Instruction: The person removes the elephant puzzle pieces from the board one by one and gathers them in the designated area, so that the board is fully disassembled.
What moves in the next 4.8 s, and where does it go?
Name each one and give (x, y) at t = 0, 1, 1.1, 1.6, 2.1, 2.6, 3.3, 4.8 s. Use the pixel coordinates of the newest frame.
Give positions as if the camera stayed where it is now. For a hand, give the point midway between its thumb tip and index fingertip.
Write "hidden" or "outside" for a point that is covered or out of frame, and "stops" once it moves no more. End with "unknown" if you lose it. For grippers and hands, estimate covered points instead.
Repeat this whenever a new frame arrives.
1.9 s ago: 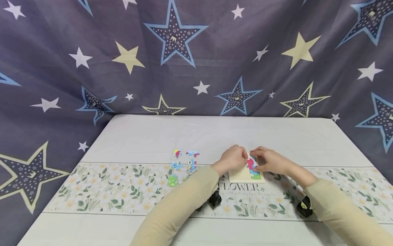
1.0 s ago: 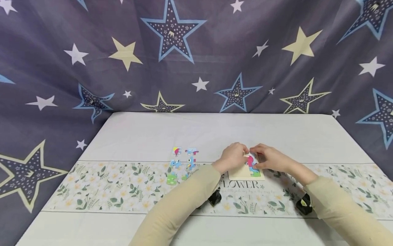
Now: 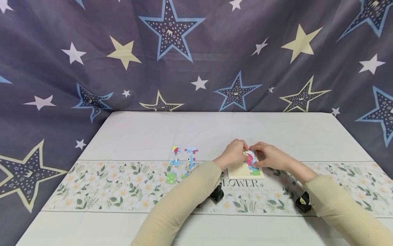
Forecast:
pink and white puzzle piece: (250, 155) (250, 155) (250, 155) (246, 155) (238, 155) (231, 152) (216, 150) (207, 148)
left hand: (244, 154) (243, 151) (243, 151) (239, 150) (231, 150) (224, 147) (210, 145) (202, 144)

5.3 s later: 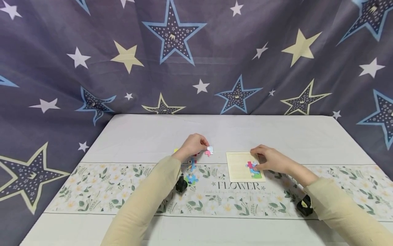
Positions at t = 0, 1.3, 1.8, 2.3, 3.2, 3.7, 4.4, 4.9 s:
pink and blue puzzle piece: (252, 165) (252, 165) (252, 165) (252, 165) (253, 165) (253, 165) (254, 163) (244, 160)
left hand: (204, 147) (204, 147) (212, 148) (234, 157) (245, 164) (245, 165) (245, 162) (237, 158)

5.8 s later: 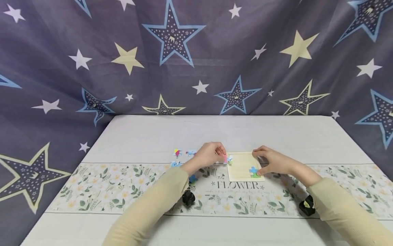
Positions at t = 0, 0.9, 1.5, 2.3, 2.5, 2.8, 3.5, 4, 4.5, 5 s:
pink and blue puzzle piece: (228, 159) (210, 158) (208, 162) stops
left hand: (220, 156) (206, 158) (202, 162) (207, 160) (217, 162) (232, 165) (248, 169) stops

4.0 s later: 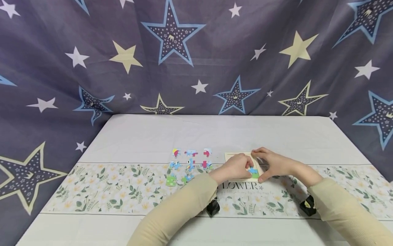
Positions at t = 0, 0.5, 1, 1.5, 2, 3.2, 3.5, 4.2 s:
green and blue puzzle piece: (254, 173) (254, 172) (253, 171) (244, 169) (232, 169) (210, 171) (208, 175) (208, 176)
left hand: (247, 170) (247, 169) (248, 168) (240, 165) (229, 164) (205, 166) (203, 170) (203, 172)

